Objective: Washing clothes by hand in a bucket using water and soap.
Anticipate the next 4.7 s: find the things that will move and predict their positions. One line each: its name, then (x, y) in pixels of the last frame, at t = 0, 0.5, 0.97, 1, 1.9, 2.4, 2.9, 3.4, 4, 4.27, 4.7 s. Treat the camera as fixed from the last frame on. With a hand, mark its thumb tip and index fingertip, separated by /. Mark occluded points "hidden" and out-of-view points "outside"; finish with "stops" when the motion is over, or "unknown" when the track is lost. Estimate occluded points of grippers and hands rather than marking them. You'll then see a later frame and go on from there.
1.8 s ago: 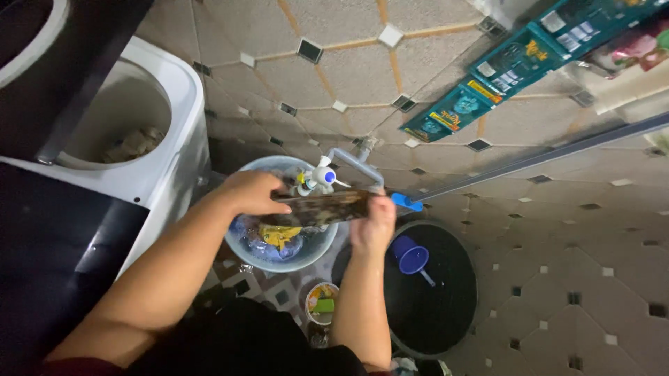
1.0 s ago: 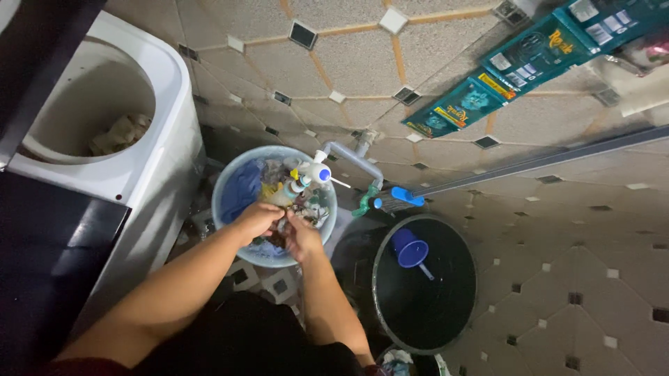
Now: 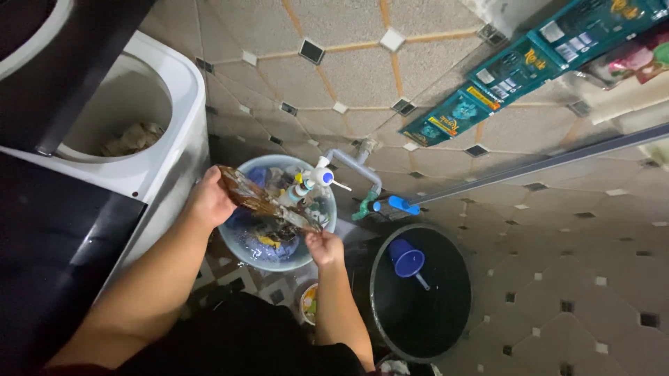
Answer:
dark brown patterned cloth: (263, 203) (288, 207) (290, 211) (287, 213) (278, 215) (276, 204) (280, 199) (269, 193) (268, 198) (274, 196) (261, 202)
light blue cloth: (270, 250) (270, 250) (270, 250) (270, 250) (270, 250) (270, 250) (270, 250) (270, 250) (270, 250) (270, 250) (258, 228)
darker blue cloth: (254, 180) (254, 180) (254, 180) (254, 180) (240, 158) (238, 168) (248, 162) (237, 167) (247, 165) (253, 165) (229, 229)
left hand: (217, 163)/(231, 170) (236, 150)/(244, 154) (252, 184)/(249, 191) (251, 184)/(250, 191) (235, 213)/(229, 200) (249, 224)/(234, 195) (259, 228)/(256, 203) (245, 217)/(237, 209) (250, 226)/(250, 212) (253, 224)/(251, 213) (247, 204)/(251, 215)
right hand: (321, 228)/(315, 222) (347, 206)/(329, 202) (325, 213)/(329, 208) (324, 214)/(328, 212) (260, 210)/(267, 198) (287, 197)/(288, 195) (264, 200)/(274, 197) (294, 188)/(294, 189) (272, 210)/(272, 201) (272, 210)/(270, 203) (271, 214)/(264, 209)

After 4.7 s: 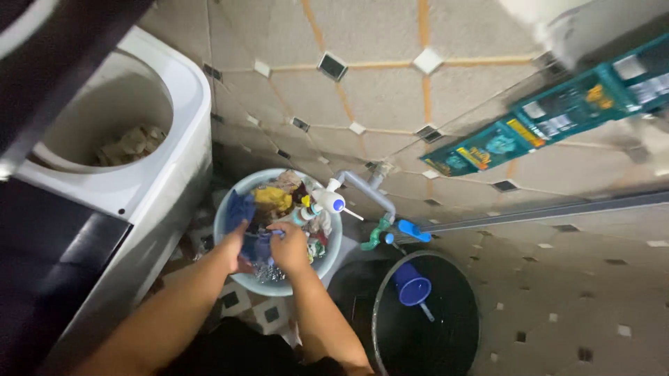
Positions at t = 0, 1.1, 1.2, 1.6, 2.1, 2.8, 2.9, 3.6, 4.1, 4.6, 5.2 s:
dark brown patterned cloth: (268, 221) (272, 193) (272, 195) (274, 168) (248, 161) (209, 151) (159, 107) hidden hidden hidden hidden
light blue cloth: (261, 247) (293, 186) (293, 189) (293, 171) (279, 165) (248, 133) (205, 100) (168, 120) (140, 135) stops
darker blue cloth: (239, 211) (239, 211) (239, 211) (239, 211) (239, 211) (239, 211) (239, 211) (250, 220) (249, 220) (257, 205) (247, 205)
brown and yellow garment: (272, 197) (272, 197) (272, 197) (272, 197) (272, 197) (272, 197) (272, 197) (272, 197) (272, 197) (279, 216) (287, 237)
left hand: (251, 218)/(255, 230) (277, 180)/(302, 174) (271, 186)/(308, 179) (287, 180)/(294, 183) (300, 205)/(298, 199) (208, 177)/(198, 154) (154, 140)/(136, 127) (245, 251)/(237, 226) (230, 247)/(222, 229) (236, 239)/(234, 225) (241, 219)/(240, 209)
right hand: (277, 236)/(270, 229) (305, 179)/(288, 160) (295, 185)/(282, 162) (289, 151)/(281, 150) (268, 175)/(271, 168) (243, 145)/(237, 138) (207, 116)/(207, 106) (268, 249)/(281, 229) (253, 229)/(263, 216) (280, 219)/(272, 214) (311, 229)/(312, 218)

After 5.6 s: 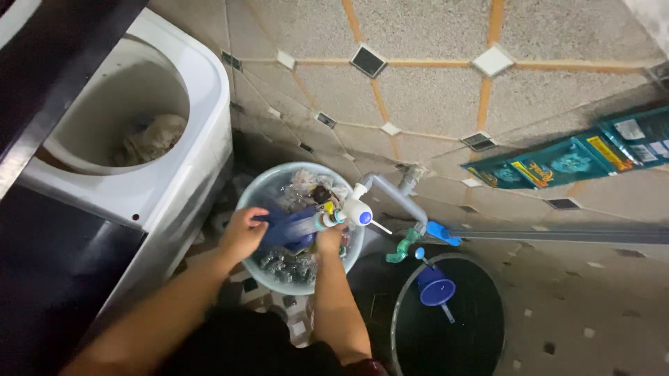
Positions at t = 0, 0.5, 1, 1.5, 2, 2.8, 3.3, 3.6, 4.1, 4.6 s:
darker blue cloth: (284, 228) (306, 247) (336, 275) stops
brown and yellow garment: (298, 227) (297, 226) (277, 202) (319, 232) (320, 233) (298, 216) (288, 208) (289, 189) (300, 176) (305, 174)
left hand: (269, 225)/(267, 213) (242, 223)/(241, 214) (261, 218)/(257, 214) (262, 219)/(261, 214) (261, 222)/(260, 220) (286, 188)/(310, 198) (261, 209)/(292, 202) (284, 184)/(301, 185) (259, 171)/(291, 162) (317, 218)/(311, 205)
right hand: (316, 215)/(324, 213) (283, 200)/(297, 182) (283, 209)/(285, 204) (358, 222)/(353, 216) (289, 256)/(301, 229) (304, 225)/(304, 225) (309, 182)/(317, 153) (301, 155)/(293, 146) (359, 175)/(329, 161) (295, 164)/(300, 156)

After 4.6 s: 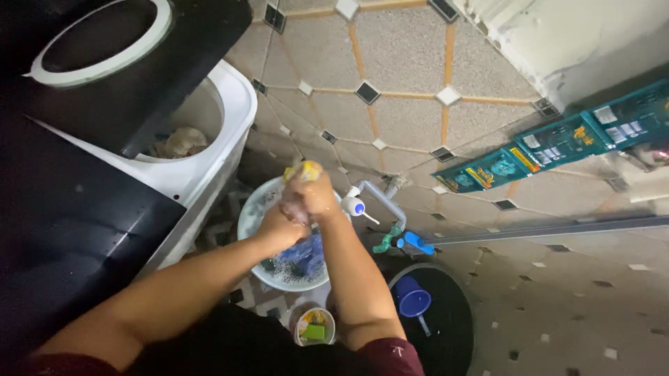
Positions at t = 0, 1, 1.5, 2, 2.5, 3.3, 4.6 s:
darker blue cloth: (301, 254) (301, 254) (301, 254) (296, 245) (260, 234) (287, 229) (312, 236)
brown and yellow garment: (299, 191) (221, 147) (160, 145) stops
green, white and red garment: (328, 236) (328, 236) (328, 236) (328, 236) (328, 236) (328, 236) (288, 228)
left hand: (308, 229)/(302, 218) (186, 162)/(176, 145) (226, 191)/(216, 169) (244, 261)/(235, 238) (253, 249)/(237, 225) (276, 232)/(271, 220) (245, 236)/(241, 227)
right hand: (291, 182)/(295, 176) (262, 144)/(263, 111) (244, 174)/(246, 158) (279, 264)/(303, 243) (269, 237)/(264, 228) (309, 228)/(311, 219) (282, 237)/(286, 230)

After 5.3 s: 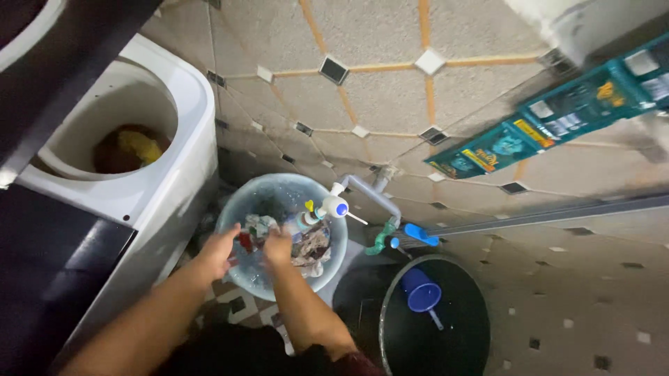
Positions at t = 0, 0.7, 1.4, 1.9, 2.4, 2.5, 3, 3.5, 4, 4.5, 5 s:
green, white and red garment: (259, 228) (260, 274) (266, 228) (256, 220) (277, 223) (284, 225) (269, 225) (269, 203) (185, 110) (113, 166) (113, 166)
beige printed garment: (311, 249) (311, 249) (311, 249) (311, 249) (311, 249) (311, 249) (311, 249) (311, 249) (311, 249) (311, 249) (294, 259)
left hand: (240, 226)/(244, 233) (265, 207)/(286, 217) (272, 206)/(283, 214) (257, 191)/(286, 194) (293, 235)/(300, 222) (299, 244)/(297, 218) (299, 254)/(289, 218) (275, 232)/(245, 188) (132, 143)/(112, 119) (236, 234)/(237, 203) (246, 274)/(241, 250)
right hand: (272, 229)/(273, 225) (295, 265)/(289, 258) (268, 172)/(279, 154) (296, 215)/(265, 170) (302, 180)/(296, 163) (292, 183)/(293, 166) (256, 213)/(267, 198) (272, 187)/(278, 164) (211, 114)/(206, 83) (236, 224)/(237, 208) (287, 265)/(293, 259)

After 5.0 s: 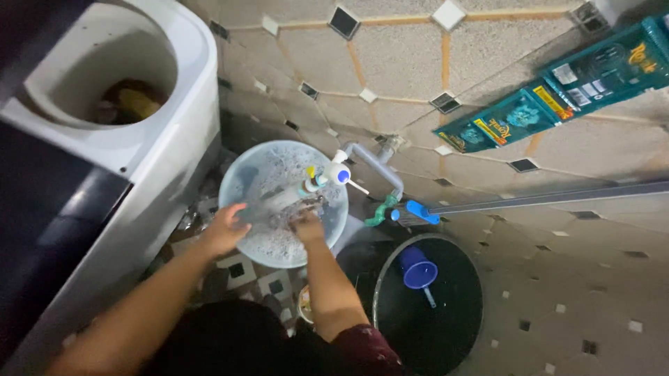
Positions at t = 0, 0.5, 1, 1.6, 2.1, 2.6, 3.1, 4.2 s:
beige printed garment: (298, 212) (284, 178) (309, 188) (301, 189) (267, 177) (265, 206) (271, 174) (232, 232)
left hand: (248, 227)/(243, 203) (229, 209)/(228, 194) (245, 201)/(240, 188) (232, 210)/(230, 198) (242, 180)/(256, 194) (228, 153)/(267, 161) (274, 149)/(302, 163) (256, 132)/(284, 143)
right hand: (288, 223)/(294, 218) (270, 189)/(274, 174) (336, 170)/(332, 165) (264, 192)/(279, 176) (268, 194)/(265, 187) (278, 204)/(274, 211) (297, 122)/(294, 116) (317, 132)/(313, 119)

